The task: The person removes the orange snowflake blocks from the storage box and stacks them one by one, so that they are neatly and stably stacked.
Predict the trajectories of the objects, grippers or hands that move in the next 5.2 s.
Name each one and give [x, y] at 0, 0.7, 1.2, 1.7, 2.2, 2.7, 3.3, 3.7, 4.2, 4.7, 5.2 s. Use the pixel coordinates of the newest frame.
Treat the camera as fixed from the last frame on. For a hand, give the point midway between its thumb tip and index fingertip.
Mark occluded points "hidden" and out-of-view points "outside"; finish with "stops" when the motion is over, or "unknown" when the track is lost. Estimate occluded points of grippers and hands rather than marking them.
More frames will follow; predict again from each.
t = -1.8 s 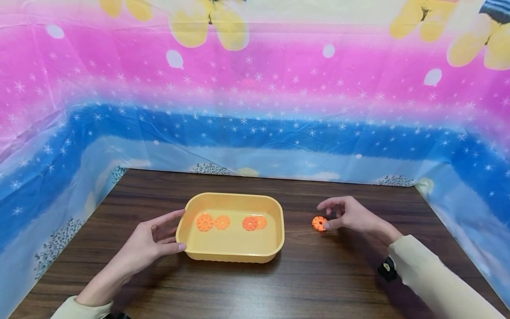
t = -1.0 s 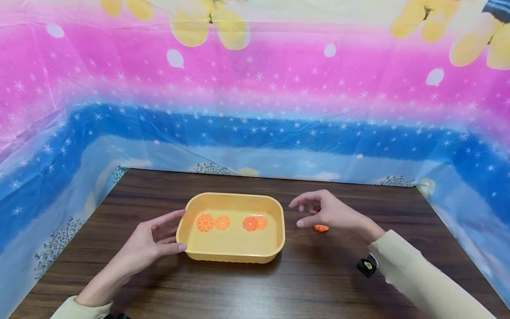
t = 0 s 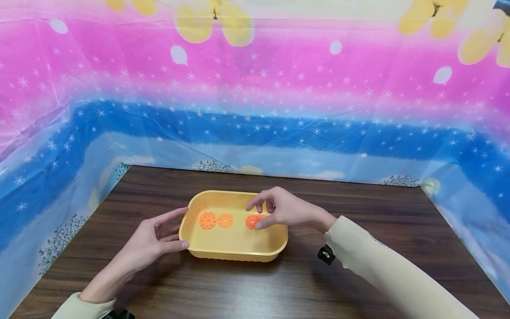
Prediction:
light orange snowflake block: [226, 221] [226, 221] [226, 221] [226, 221] [229, 230] [230, 231] [231, 230] [231, 231] [229, 228] [230, 223] [235, 221]
right hand: [247, 217] [227, 221] [224, 220] [223, 221] [227, 227] [228, 228] [229, 228] [229, 230] [227, 226] [227, 221] [233, 219]

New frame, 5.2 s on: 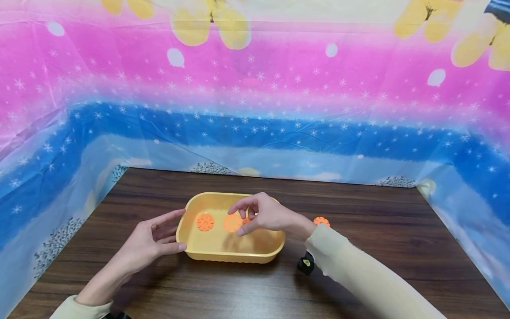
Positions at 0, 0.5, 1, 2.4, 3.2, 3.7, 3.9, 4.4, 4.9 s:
light orange snowflake block: [233, 222] [247, 220] [270, 216] [322, 220] stops
right hand: [230, 221] [243, 219] [265, 214] [315, 218] stops

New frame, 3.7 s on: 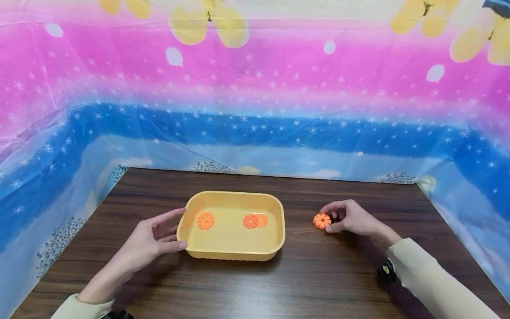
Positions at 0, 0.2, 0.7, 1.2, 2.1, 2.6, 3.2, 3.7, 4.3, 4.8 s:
right hand: [315, 218] [315, 218] [316, 219] [314, 219] [315, 218] [315, 218] [305, 211] [276, 210] [251, 216] [243, 219]

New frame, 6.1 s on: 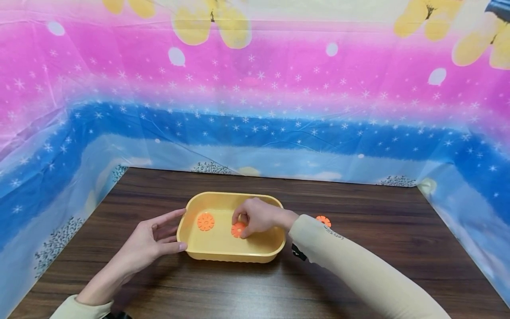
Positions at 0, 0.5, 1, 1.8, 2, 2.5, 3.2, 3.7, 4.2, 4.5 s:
dark orange snowflake block: [238, 230] [236, 233] [235, 233] [234, 233] [234, 234] [232, 230] [236, 227] [247, 223] [262, 220] [274, 218]
right hand: [234, 228] [233, 229] [233, 230] [233, 230] [232, 231] [231, 226] [234, 224] [245, 220] [259, 217] [271, 216]

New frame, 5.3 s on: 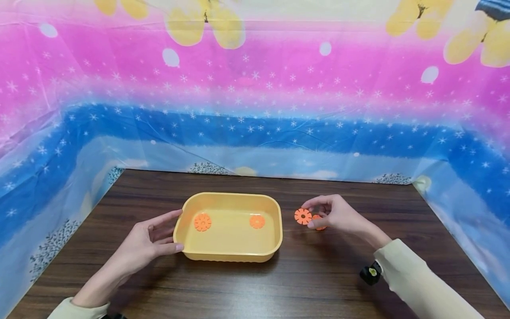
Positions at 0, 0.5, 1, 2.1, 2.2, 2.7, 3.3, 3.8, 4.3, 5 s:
dark orange snowflake block: [303, 215] [317, 217] stops
right hand: [298, 214] [312, 214] [315, 217] [315, 218] [314, 218] [315, 218] [308, 210] [278, 200] [238, 195] [194, 204]

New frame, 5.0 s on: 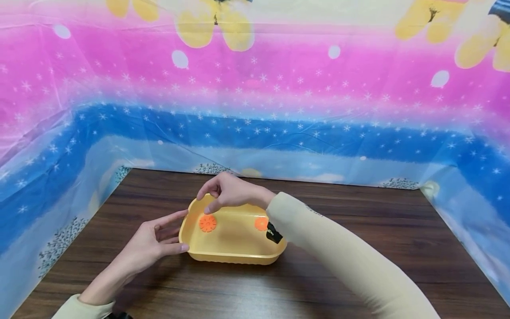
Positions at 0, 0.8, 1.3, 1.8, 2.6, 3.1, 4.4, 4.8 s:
light orange snowflake block: [207, 222] [207, 222] [209, 224] [211, 227] [212, 230] [211, 229] [211, 216] [224, 208]
right hand: [200, 205] [204, 220] [206, 224] [210, 224] [212, 226] [210, 227] [210, 214] [223, 207]

